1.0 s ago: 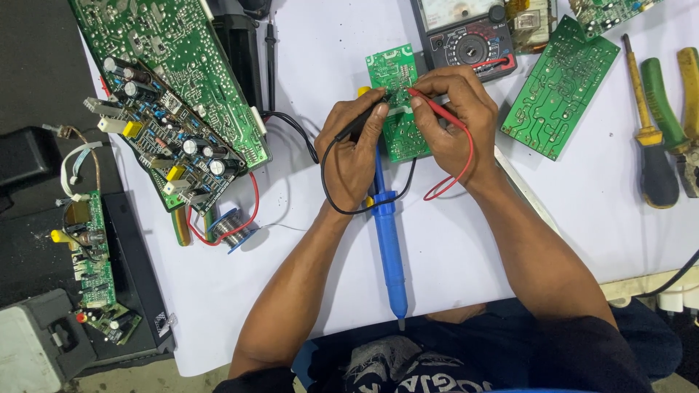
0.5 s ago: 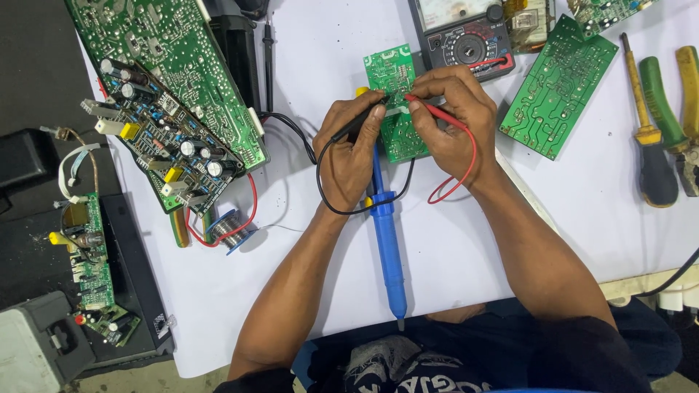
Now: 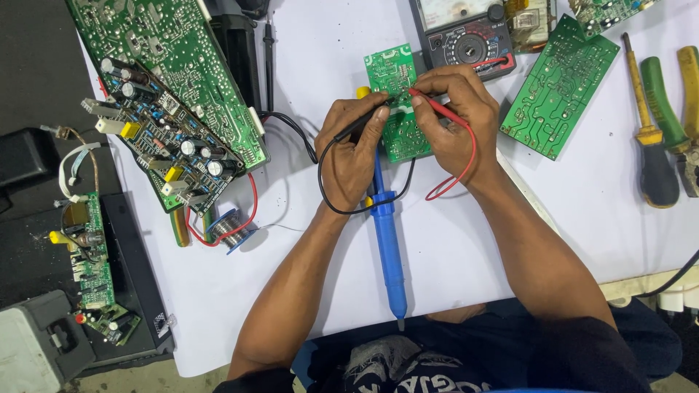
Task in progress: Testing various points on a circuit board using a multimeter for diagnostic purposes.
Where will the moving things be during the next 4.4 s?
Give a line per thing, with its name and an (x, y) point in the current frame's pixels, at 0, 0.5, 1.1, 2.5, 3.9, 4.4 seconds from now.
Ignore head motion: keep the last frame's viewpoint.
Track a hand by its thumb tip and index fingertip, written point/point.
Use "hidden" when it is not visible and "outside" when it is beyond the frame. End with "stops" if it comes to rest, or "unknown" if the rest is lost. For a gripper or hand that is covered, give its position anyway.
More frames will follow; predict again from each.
black multimeter probe: (359, 122) (356, 123) (351, 123) (346, 121) stops
left hand: (383, 112)/(382, 95) (381, 112)/(382, 97) (377, 112)/(380, 100) (369, 110)/(374, 101) stops
right hand: (416, 94)/(417, 87) (418, 100)/(419, 95) (421, 102)/(421, 99) (410, 101)/(411, 98) (407, 105)/(406, 102) (404, 104)/(404, 102)

